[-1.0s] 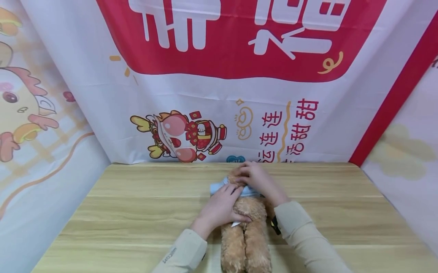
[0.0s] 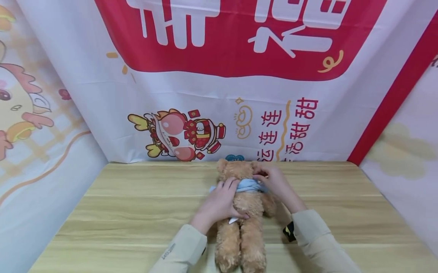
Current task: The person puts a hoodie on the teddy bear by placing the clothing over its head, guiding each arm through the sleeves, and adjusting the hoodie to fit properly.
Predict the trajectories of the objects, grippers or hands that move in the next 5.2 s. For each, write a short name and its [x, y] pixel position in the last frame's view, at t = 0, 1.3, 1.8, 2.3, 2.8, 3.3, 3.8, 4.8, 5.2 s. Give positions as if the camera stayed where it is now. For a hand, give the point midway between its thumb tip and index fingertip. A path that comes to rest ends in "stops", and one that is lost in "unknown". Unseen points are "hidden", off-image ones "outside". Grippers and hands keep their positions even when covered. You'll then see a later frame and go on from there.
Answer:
light blue hoodie: [243, 185] [244, 184] [238, 178] [237, 176] [237, 175] [237, 177] [239, 182] stops
left hand: [242, 197] [244, 193] [237, 195] [238, 195] [240, 192] [238, 192] [239, 197] [223, 191] [227, 194]
right hand: [249, 173] [249, 172] [247, 184] [246, 183] [246, 183] [240, 193] [243, 200] [248, 199] [240, 195]

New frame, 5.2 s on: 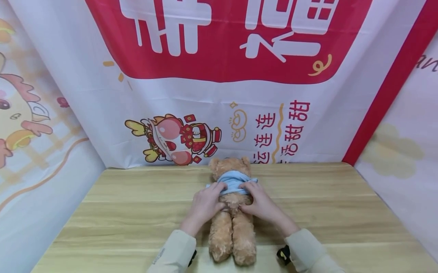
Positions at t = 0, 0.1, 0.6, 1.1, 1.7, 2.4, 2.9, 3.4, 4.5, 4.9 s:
right hand: [236, 197] [236, 198] [238, 202] [248, 194] [243, 199] [242, 203] [248, 199] [231, 194] [236, 189] [236, 194]

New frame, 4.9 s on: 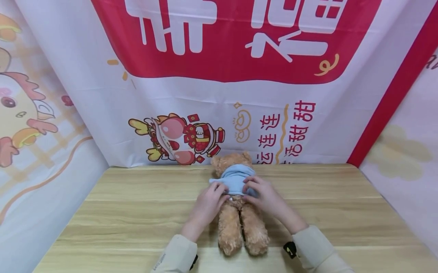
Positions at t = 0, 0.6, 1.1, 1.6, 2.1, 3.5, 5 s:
brown teddy bear: [237, 199] [238, 200] [240, 203] [244, 212] [246, 208] stops
light blue hoodie: [235, 180] [236, 185] [241, 189] [245, 196] stops
left hand: [227, 193] [226, 195] [223, 193] [223, 201] [220, 208] [232, 202] [235, 203]
right hand: [240, 195] [239, 184] [236, 163] [243, 170] [254, 168] [246, 185] [252, 175]

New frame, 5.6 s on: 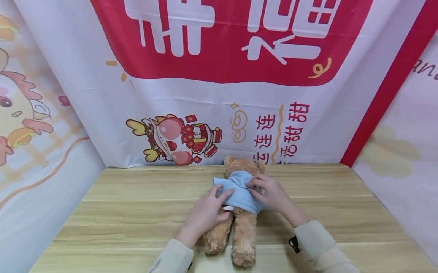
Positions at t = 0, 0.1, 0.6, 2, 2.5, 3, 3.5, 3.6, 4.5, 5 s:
brown teddy bear: [239, 205] [238, 205] [238, 205] [243, 204] [247, 205] [238, 206] [231, 204] [230, 204] [233, 197] [234, 198]
light blue hoodie: [240, 191] [240, 191] [241, 191] [241, 187] [242, 189] [232, 189] [229, 188] [228, 188] [230, 183] [229, 184]
left hand: [230, 200] [228, 200] [228, 200] [232, 190] [231, 194] [221, 180] [219, 181] [218, 181] [218, 182] [221, 192]
right hand: [244, 188] [244, 188] [248, 197] [247, 187] [245, 185] [232, 184] [237, 193] [239, 197] [243, 189] [243, 191]

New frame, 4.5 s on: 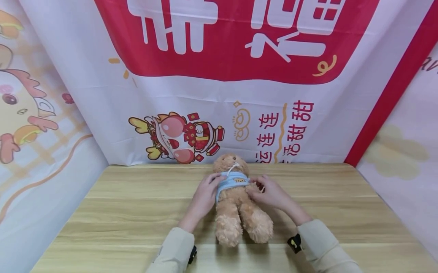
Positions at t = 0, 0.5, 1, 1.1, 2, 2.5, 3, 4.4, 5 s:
light blue hoodie: [232, 182] [231, 183] [232, 186] [231, 186] [229, 186] [230, 187] [231, 189] stops
left hand: [220, 181] [223, 191] [226, 193] [225, 194] [218, 193] [217, 197] [229, 186] unknown
right hand: [245, 188] [245, 190] [248, 195] [247, 195] [237, 193] [244, 195] [241, 198] [252, 192] [252, 195]

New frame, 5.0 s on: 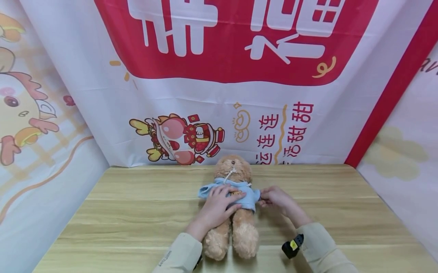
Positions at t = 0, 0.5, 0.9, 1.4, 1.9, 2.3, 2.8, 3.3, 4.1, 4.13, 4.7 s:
right hand: [253, 196] [251, 197] [250, 201] [257, 200] [250, 195] [255, 200] [257, 191] [253, 192] [257, 197] [258, 196] [259, 188]

